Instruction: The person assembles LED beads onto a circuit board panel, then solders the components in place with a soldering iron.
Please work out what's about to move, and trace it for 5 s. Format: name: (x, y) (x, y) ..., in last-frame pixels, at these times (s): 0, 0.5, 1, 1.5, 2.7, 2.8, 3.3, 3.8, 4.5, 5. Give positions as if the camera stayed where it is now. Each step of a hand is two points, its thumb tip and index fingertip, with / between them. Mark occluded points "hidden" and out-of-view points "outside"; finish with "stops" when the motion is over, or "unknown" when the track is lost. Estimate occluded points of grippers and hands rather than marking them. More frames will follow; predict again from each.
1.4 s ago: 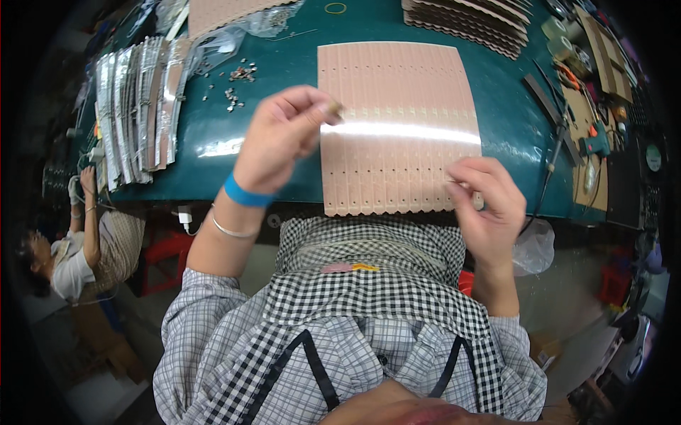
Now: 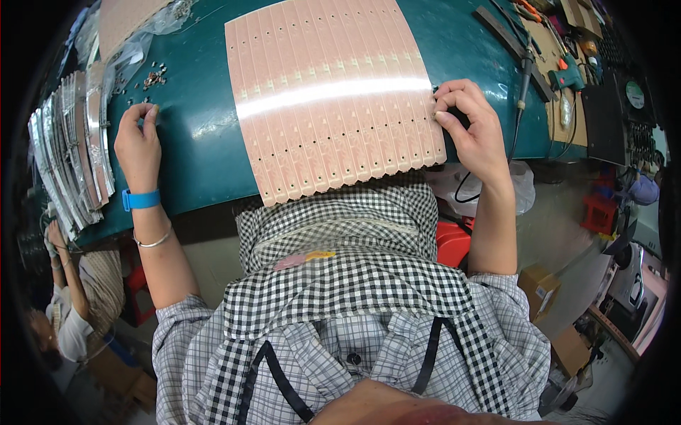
small metal component: hidden (196, 115) (294, 122) (386, 108) hidden hidden hidden hidden hidden hidden
small metal component: hidden hidden hidden hidden (180, 99) (183, 101) (246, 131) (333, 154) (337, 165) (356, 156)
left hand: (155, 107)/(151, 105) (186, 111)/(191, 107) (276, 110)/(286, 118) (238, 105)/(240, 88) (177, 106)/(174, 98) (181, 108)/(179, 99) (246, 142)/(242, 127) (326, 173)/(319, 156) (331, 172)/(324, 164) (321, 173)/(313, 160)
right hand: (441, 114)/(444, 109) (436, 114)/(440, 106) (408, 113)/(409, 98) (392, 112)/(391, 102) (432, 113)/(434, 107) (432, 113)/(433, 107) (437, 113)/(440, 104) (338, 150)/(340, 143) (341, 166)/(346, 160) (357, 157)/(362, 149)

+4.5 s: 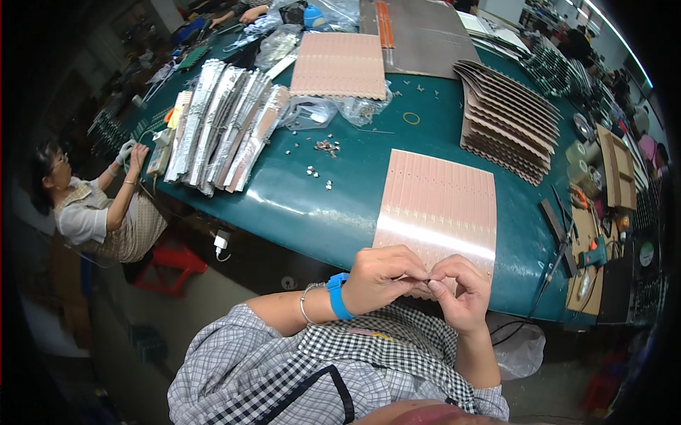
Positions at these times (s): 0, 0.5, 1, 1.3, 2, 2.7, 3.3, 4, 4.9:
small metal component: (429, 280) (440, 280) (489, 267) (485, 266) hidden hidden hidden hidden hidden
small metal component: hidden hidden hidden hidden (345, 191) (428, 265) (434, 270) (486, 270) (471, 269)
left hand: (422, 284)/(424, 276) (415, 282)/(417, 271) (333, 182)/(329, 173) (332, 187)/(330, 180) (340, 193)/(341, 186) (427, 267)/(429, 268) (423, 269)/(428, 266) (318, 171)/(312, 160) (327, 178)/(324, 174)
right hand: (430, 282)/(436, 280) (440, 281)/(447, 277) (493, 272)/(498, 269) (488, 272)/(492, 265) (478, 271)/(482, 266) (428, 270)/(436, 264) (437, 269)/(443, 268) (491, 273)/(494, 270) (473, 273)/(477, 268)

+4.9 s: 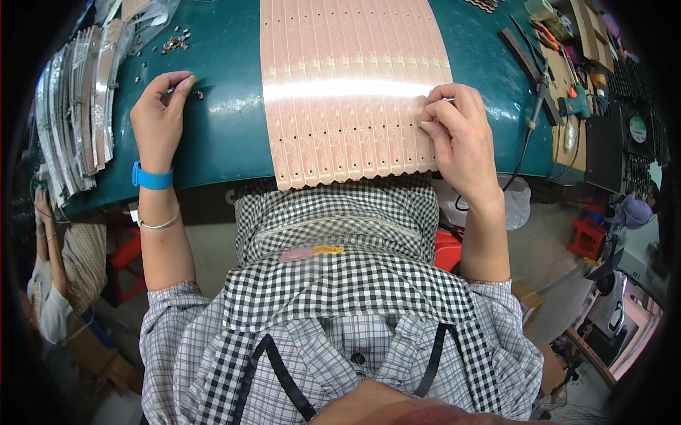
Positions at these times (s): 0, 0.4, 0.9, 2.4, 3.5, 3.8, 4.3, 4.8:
small metal component: hidden hidden (329, 153) (405, 120) hidden hidden hidden hidden
small metal component: hidden hidden hidden (217, 72) (404, 116) (402, 119) (400, 120) hidden
small metal component: hidden hidden hidden hidden (197, 93) (211, 90) (215, 90) (215, 83)
left hand: (189, 77)/(186, 75) (185, 79)/(186, 65) (320, 159)/(317, 131) (208, 78)/(207, 68) (207, 90)/(203, 76) (204, 93)/(200, 80) (208, 89)/(204, 83) (207, 90)/(210, 87)
right hand: (430, 123)/(434, 117) (424, 123)/(427, 117) (369, 151)/(368, 137) (412, 123)/(415, 117) (413, 118)/(417, 111) (410, 121)/(412, 113) (409, 123)/(413, 116) (403, 123)/(406, 117)

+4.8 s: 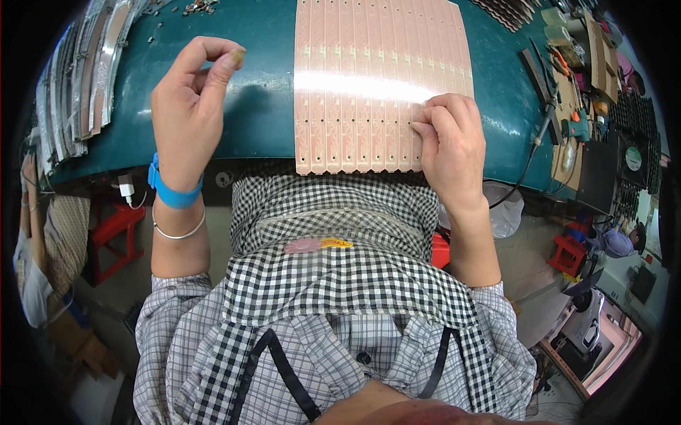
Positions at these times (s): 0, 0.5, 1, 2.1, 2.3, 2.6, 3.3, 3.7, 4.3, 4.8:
small metal component: (242, 52) (392, 181) (423, 116) hidden hidden hidden hidden hidden hidden hidden
small metal component: hidden (221, 70) hidden (299, 89) (346, 121) (362, 138) (402, 116) (394, 116) (393, 116) hidden
small metal component: hidden hidden hidden hidden hidden hidden hidden (212, 57) (236, 63) (302, 91)
left hand: (233, 58)/(235, 56) (381, 179)/(372, 147) (235, 57)/(232, 49) (287, 86)/(297, 77) (338, 116)/(342, 106) (361, 129)/(370, 123) (189, 50)/(184, 44) (204, 50)/(207, 49) (229, 62)/(237, 55) (287, 89)/(296, 80)
right hand: (422, 124)/(428, 118) (385, 180)/(387, 163) (430, 119)/(434, 113) (423, 118)/(425, 107) (380, 137)/(388, 120) (373, 136)/(382, 133) (410, 119)/(416, 112) (405, 118)/(410, 112) (404, 118)/(410, 111) (399, 122)/(403, 112)

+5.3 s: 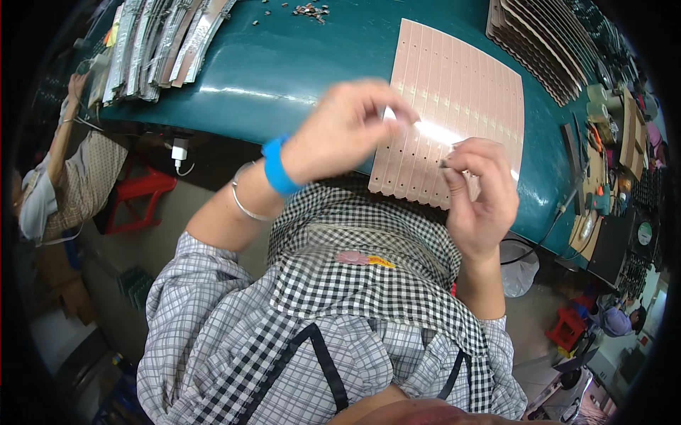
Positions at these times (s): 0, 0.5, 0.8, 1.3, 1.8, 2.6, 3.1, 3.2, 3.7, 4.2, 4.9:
small metal component: hidden hidden hidden (348, 47) (357, 83) (408, 155) (418, 163) (420, 160) (459, 162) (471, 165) (438, 157)
left hand: (403, 108)/(406, 104) (329, 10)/(318, 10) (329, 39)/(318, 38) (336, 55)/(330, 56) (345, 86)/(350, 78) (401, 152)/(405, 142) (413, 161)/(420, 142) (411, 160)/(421, 138) (310, 57)/(305, 37) (325, 56)/(326, 43) (341, 55)/(335, 48)
right hand: (446, 167)/(456, 164) (463, 168)/(469, 163) (456, 164)/(462, 159) (455, 162)/(459, 159) (455, 165)/(458, 161) (434, 170)/(443, 156) (429, 169)/(435, 165) (429, 167)/(434, 163) (464, 165)/(472, 162) (477, 171)/(484, 165) (445, 162)/(450, 159)

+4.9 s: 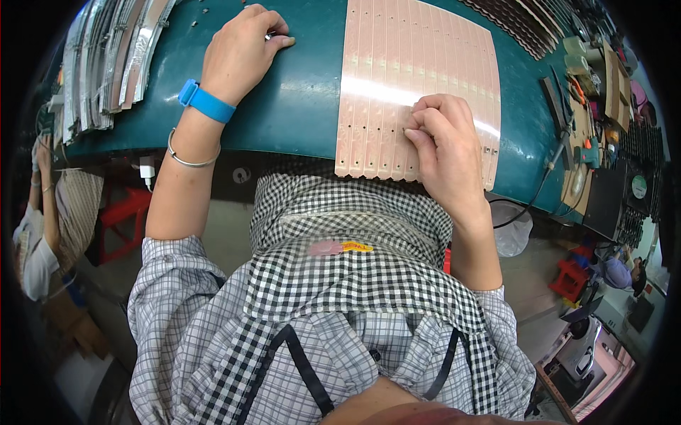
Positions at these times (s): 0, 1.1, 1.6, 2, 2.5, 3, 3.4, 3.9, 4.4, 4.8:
small metal component: hidden (347, 95) (382, 135) (414, 127) (395, 125) (390, 128) (391, 127) hidden hidden hidden
small metal component: hidden hidden hidden hidden hidden hidden (290, 61) (341, 98) (377, 136) (384, 125)
left hand: (286, 37)/(278, 31) (330, 98)/(340, 84) (373, 127)/(377, 127) (330, 87)/(333, 80) (269, 54)/(261, 50) (273, 58)/(268, 54) (280, 65)/(276, 59) (330, 99)/(339, 89) (370, 134)/(368, 116) (272, 51)/(262, 46)
right hand: (415, 132)/(420, 128) (411, 133)/(413, 128) (387, 143)/(395, 134) (415, 128)/(423, 123) (403, 126)/(407, 121) (401, 127)/(405, 122) (402, 126)/(405, 122) (393, 133)/(398, 120) (384, 143)/(390, 137) (392, 128)/(396, 122)

